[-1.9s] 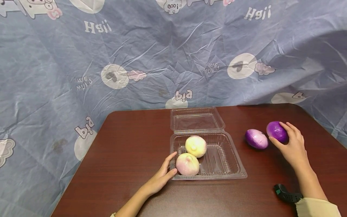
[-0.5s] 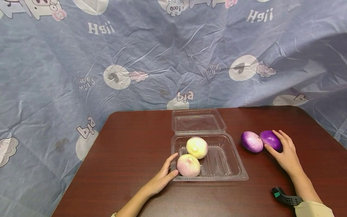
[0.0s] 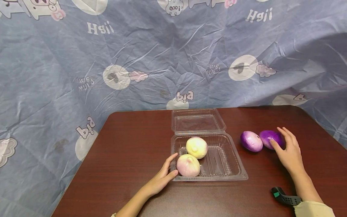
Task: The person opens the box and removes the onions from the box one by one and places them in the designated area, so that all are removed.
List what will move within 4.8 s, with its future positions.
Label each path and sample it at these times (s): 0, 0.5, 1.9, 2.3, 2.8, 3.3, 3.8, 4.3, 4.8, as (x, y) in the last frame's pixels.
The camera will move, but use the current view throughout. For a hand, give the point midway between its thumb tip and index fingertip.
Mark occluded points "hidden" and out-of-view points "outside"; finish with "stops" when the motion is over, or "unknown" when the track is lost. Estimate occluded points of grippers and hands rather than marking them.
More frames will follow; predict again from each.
pale yellow onion: (196, 148) (196, 148) (196, 148) (196, 148) (196, 148) (196, 148) (198, 147) (200, 148) (208, 150)
right hand: (279, 134) (275, 128) (235, 138) (226, 142) (211, 152) (193, 155) (188, 159) (187, 162) (186, 166)

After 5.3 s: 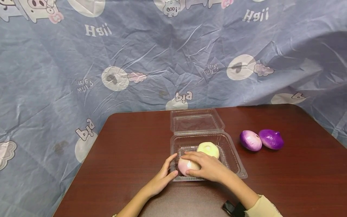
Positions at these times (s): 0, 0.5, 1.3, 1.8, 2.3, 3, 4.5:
pale pink onion: (189, 166) (191, 163) (210, 145) (236, 145) (249, 148) (257, 154) (256, 159)
right hand: (188, 164) (190, 161) (211, 143) (237, 144) (251, 146) (259, 151) (256, 154)

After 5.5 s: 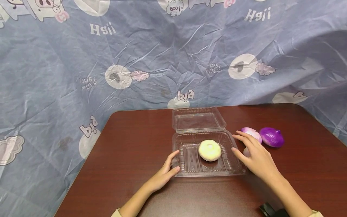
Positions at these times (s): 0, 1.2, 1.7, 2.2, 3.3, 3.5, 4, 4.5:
pale yellow onion: (210, 150) (209, 150) (209, 151) (209, 152) (226, 138) (237, 136) (260, 144) (276, 149)
right hand: (236, 142) (210, 145) (207, 150) (208, 151) (226, 137) (236, 136) (261, 142) (278, 145)

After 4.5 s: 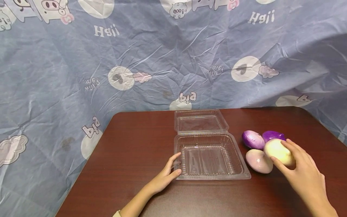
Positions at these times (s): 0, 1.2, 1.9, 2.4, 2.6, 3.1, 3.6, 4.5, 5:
pale yellow onion: (280, 153) (288, 165) stops
right hand: (281, 148) (290, 160) (289, 160) (289, 160) (289, 160) (289, 155) (280, 142) (266, 119) (259, 121)

